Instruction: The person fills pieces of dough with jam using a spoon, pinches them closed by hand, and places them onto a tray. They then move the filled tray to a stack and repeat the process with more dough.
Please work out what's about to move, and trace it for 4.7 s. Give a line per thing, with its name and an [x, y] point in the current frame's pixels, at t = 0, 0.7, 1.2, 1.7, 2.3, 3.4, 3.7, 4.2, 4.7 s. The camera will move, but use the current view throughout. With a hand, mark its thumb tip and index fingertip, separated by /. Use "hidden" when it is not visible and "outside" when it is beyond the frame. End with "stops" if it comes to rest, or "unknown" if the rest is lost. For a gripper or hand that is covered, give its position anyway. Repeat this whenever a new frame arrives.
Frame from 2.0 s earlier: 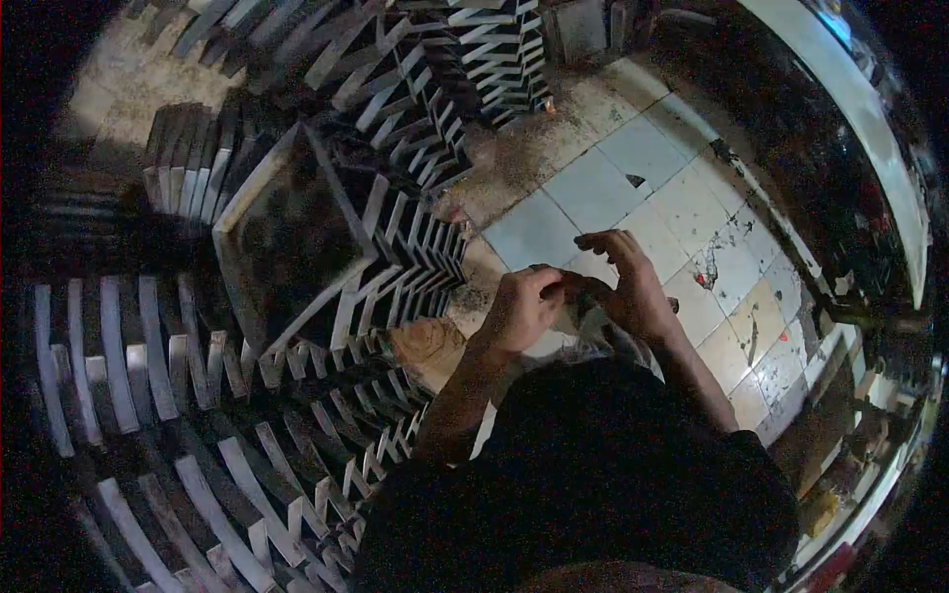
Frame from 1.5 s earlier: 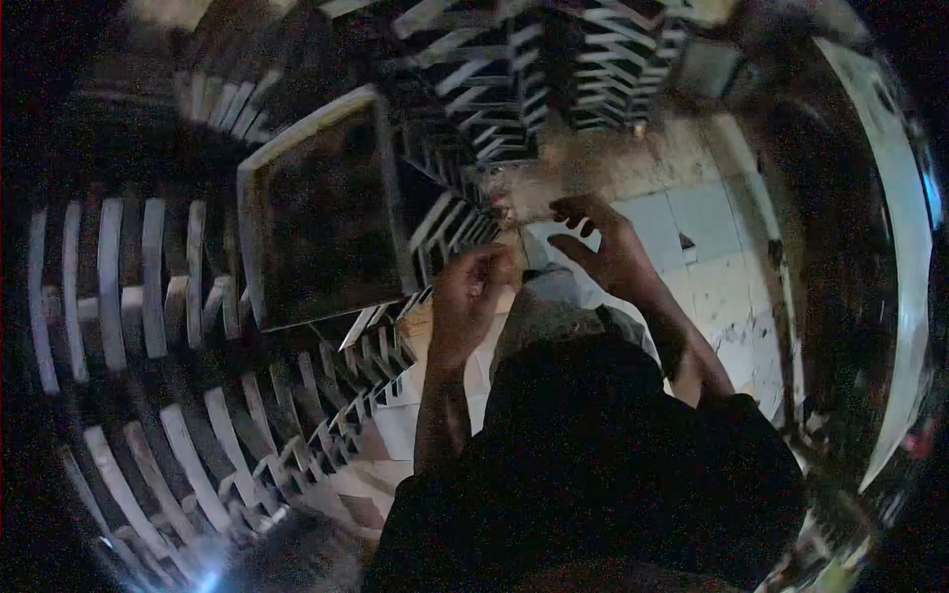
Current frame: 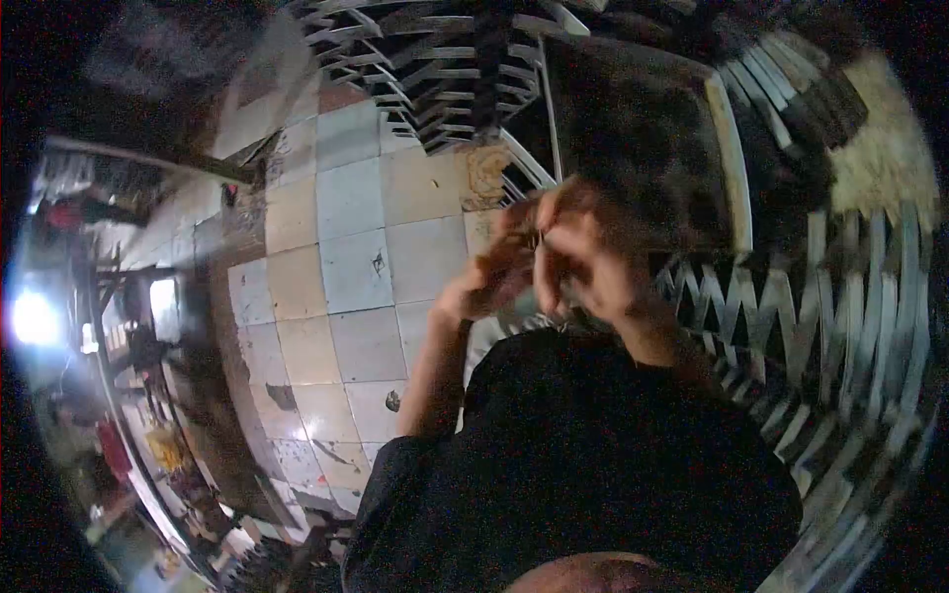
left hand: [476, 259]/[531, 193] [361, 206]/[383, 175] [525, 237]/[517, 225] [487, 230]/[463, 223] [495, 238]/[498, 242] [352, 225]/[342, 214] [337, 278]/[337, 272] [469, 312]/[442, 310] [533, 244]/[530, 247]
right hand: [553, 217]/[533, 224] [838, 360]/[833, 349] [781, 344]/[779, 338] [793, 237]/[793, 243] [785, 250]/[777, 248] [804, 284]/[801, 283] [802, 205]/[794, 200] [655, 48]/[661, 65] [585, 116]/[581, 103]

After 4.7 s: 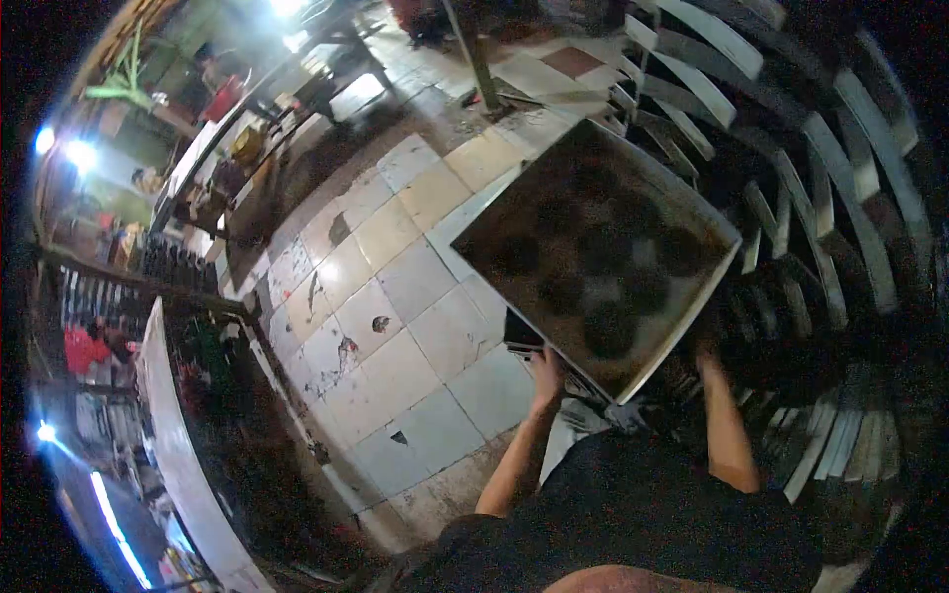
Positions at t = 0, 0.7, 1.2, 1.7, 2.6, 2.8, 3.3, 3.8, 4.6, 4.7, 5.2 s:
square metal baking tray with dark round marks: [598, 252] [598, 252] [598, 252] [598, 252] [527, 173] [525, 170] [499, 165] [422, 120] [346, 73] stops
tall crisscrossed stack of metal trays: [531, 338] [531, 338] [531, 338] [531, 338] [555, 304] [564, 291] [550, 267] [483, 218] [401, 137] stops
left hand: [547, 346]/[547, 349] [471, 309]/[480, 313] [514, 397]/[520, 394] [484, 387]/[490, 383] [539, 274]/[514, 267] [533, 264]/[508, 266] [621, 434]/[627, 432] [581, 413]/[583, 410] [348, 204]/[353, 203] [338, 198]/[345, 201] [324, 184]/[337, 180]
right hand: [691, 329]/[701, 319] [663, 310]/[664, 297] [621, 354]/[620, 353] [648, 325]/[654, 330] [639, 165]/[640, 175] [634, 176]/[633, 184] [610, 183]/[601, 192] [517, 157]/[522, 150] [344, 154]/[335, 163] [337, 121]/[317, 141] [298, 109]/[277, 139]

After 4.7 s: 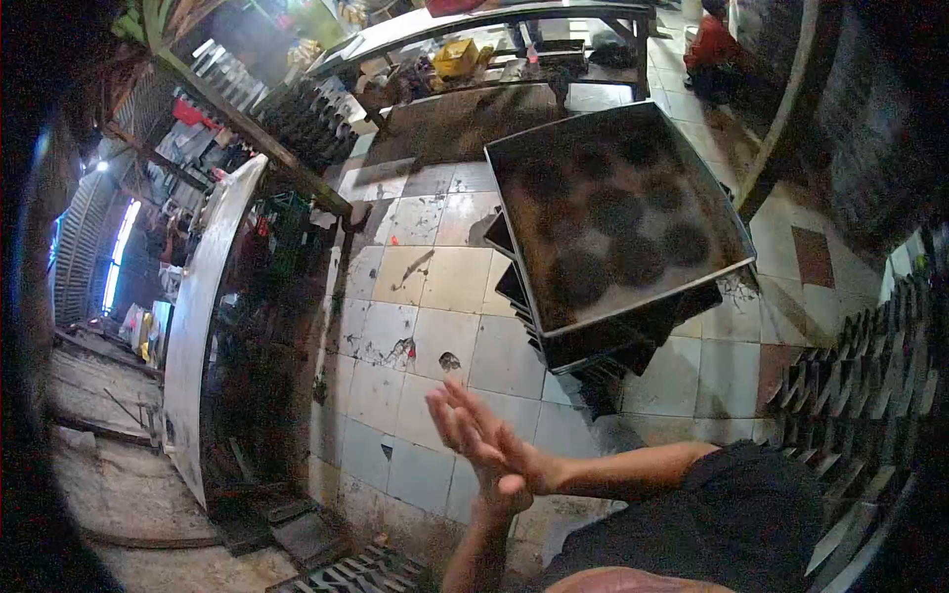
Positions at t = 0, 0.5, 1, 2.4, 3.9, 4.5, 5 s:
square metal baking tray with dark round marks: [615, 213] [615, 213] [615, 213] [615, 213] [615, 213] [615, 213] [557, 10]
left hand: [441, 444]/[459, 407] [430, 433]/[463, 392] [378, 339]/[413, 287] unknown
right hand: [482, 477]/[452, 395] [409, 473]/[366, 402] [436, 508]/[336, 431] [476, 49]/[444, 56] [425, 78]/[404, 101] [536, 14]/[542, 40] [533, 45]/[532, 52]

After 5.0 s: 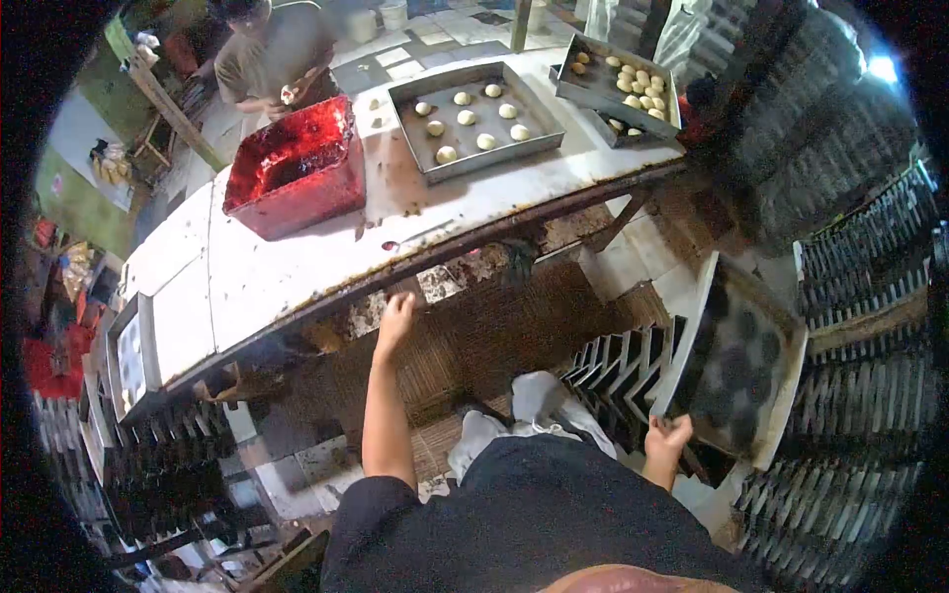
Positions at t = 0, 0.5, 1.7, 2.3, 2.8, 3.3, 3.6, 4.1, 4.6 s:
square metal baking tray with dark round marks: [737, 360] [549, 123] [456, 107] stops
pale dough ball: hidden hidden hidden [628, 93] [637, 104] [479, 97] [301, 219] [280, 229] [244, 252]
small metal spoon: [415, 237] [415, 237] [415, 237] [415, 237] [415, 237] [415, 237] [402, 244] [404, 227] [310, 166]
left hand: [414, 299]/[412, 300] [426, 194]/[428, 199] [417, 177]/[416, 161] [408, 177]/[397, 183] [466, 163]/[450, 157] [460, 118]/[459, 119] [288, 224]/[295, 218] [280, 236]/[285, 232] [252, 257]/[254, 257]
right hand: [683, 415]/[673, 419] [606, 213]/[609, 223] [512, 144]/[514, 150] [546, 131]/[543, 145] [624, 106]/[635, 112] [508, 137]/[495, 121] [412, 223]/[411, 221] [397, 211]/[397, 204] [287, 150]/[286, 149]

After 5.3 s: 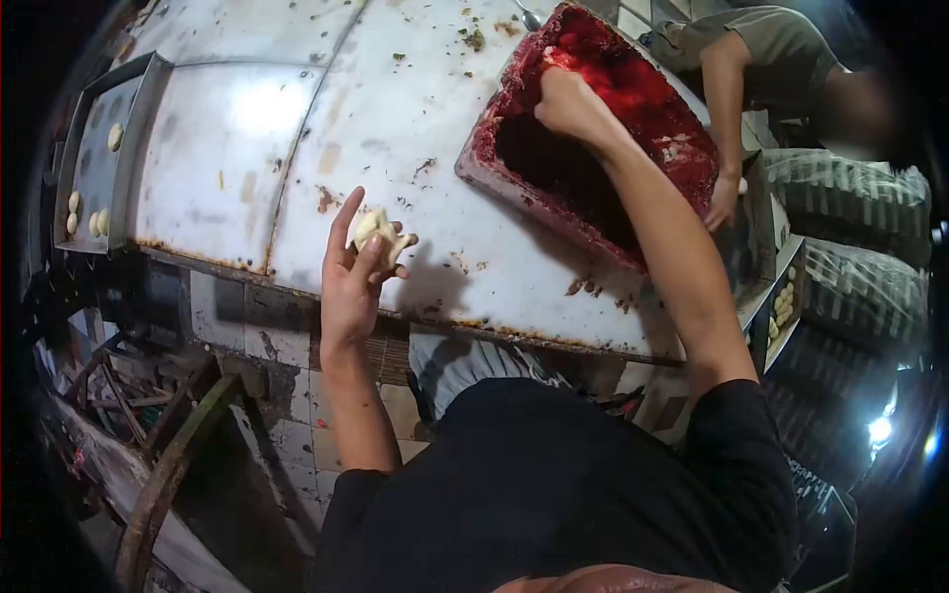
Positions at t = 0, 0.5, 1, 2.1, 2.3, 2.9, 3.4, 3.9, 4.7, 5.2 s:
pale dough ball: [380, 240] [610, 329] [592, 359] [660, 407] [664, 429] [632, 419] [650, 346] [712, 276] [707, 265] [707, 265]
small metal spoon: [625, 266] [613, 307] [590, 341] [608, 307] stops
pale dough ball: hidden hidden hidden hidden hidden hidden hidden [809, 380] [785, 346] [728, 467]
left hand: [382, 235]/[380, 205] [618, 336]/[622, 323] [579, 357]/[598, 346] [669, 432]/[679, 410] [677, 442]/[679, 429] [663, 430]/[654, 425] [679, 357]/[674, 350] [749, 343]/[756, 309] [725, 357]/[726, 333] [646, 407]/[643, 392]
right hand: [551, 107]/[549, 101] [645, 358]/[642, 349] [614, 365]/[619, 365] [673, 423]/[678, 414] [672, 462]/[678, 454] [653, 430]/[654, 423] [687, 354]/[673, 337] [731, 292]/[740, 283] [771, 333]/[776, 321] [667, 453]/[671, 420]

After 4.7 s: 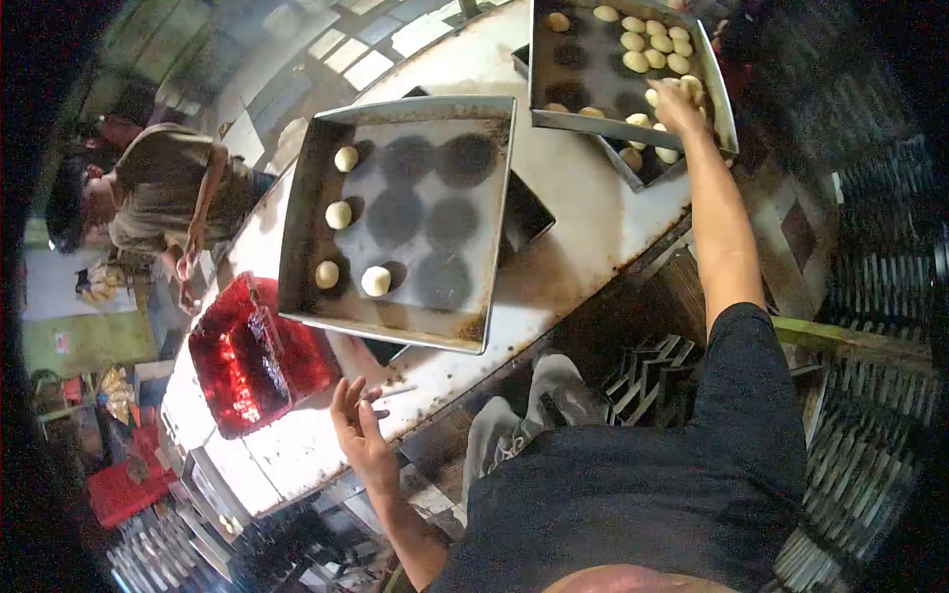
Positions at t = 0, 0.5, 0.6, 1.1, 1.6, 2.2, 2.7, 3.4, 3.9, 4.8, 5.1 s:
pale dough ball: [667, 101] [324, 557] [323, 566] outside [324, 583] outside outside outside outside outside outside
left hand: [362, 404]/[345, 380] [361, 492]/[372, 474] [340, 520]/[350, 508] [351, 555]/[336, 535] [399, 523]/[353, 492] [369, 539]/[327, 506] outside/[330, 573] outside/[332, 592] outside/[310, 586] outside/[308, 591] outside/[306, 589]
right hand: [662, 105]/[649, 84] [392, 532]/[372, 499] [381, 536]/[347, 500] [333, 556]/[306, 512] [340, 462]/[311, 426] [287, 515]/[256, 472] [289, 576]/[267, 541] outside/[264, 590] outside outside outside/[263, 581]

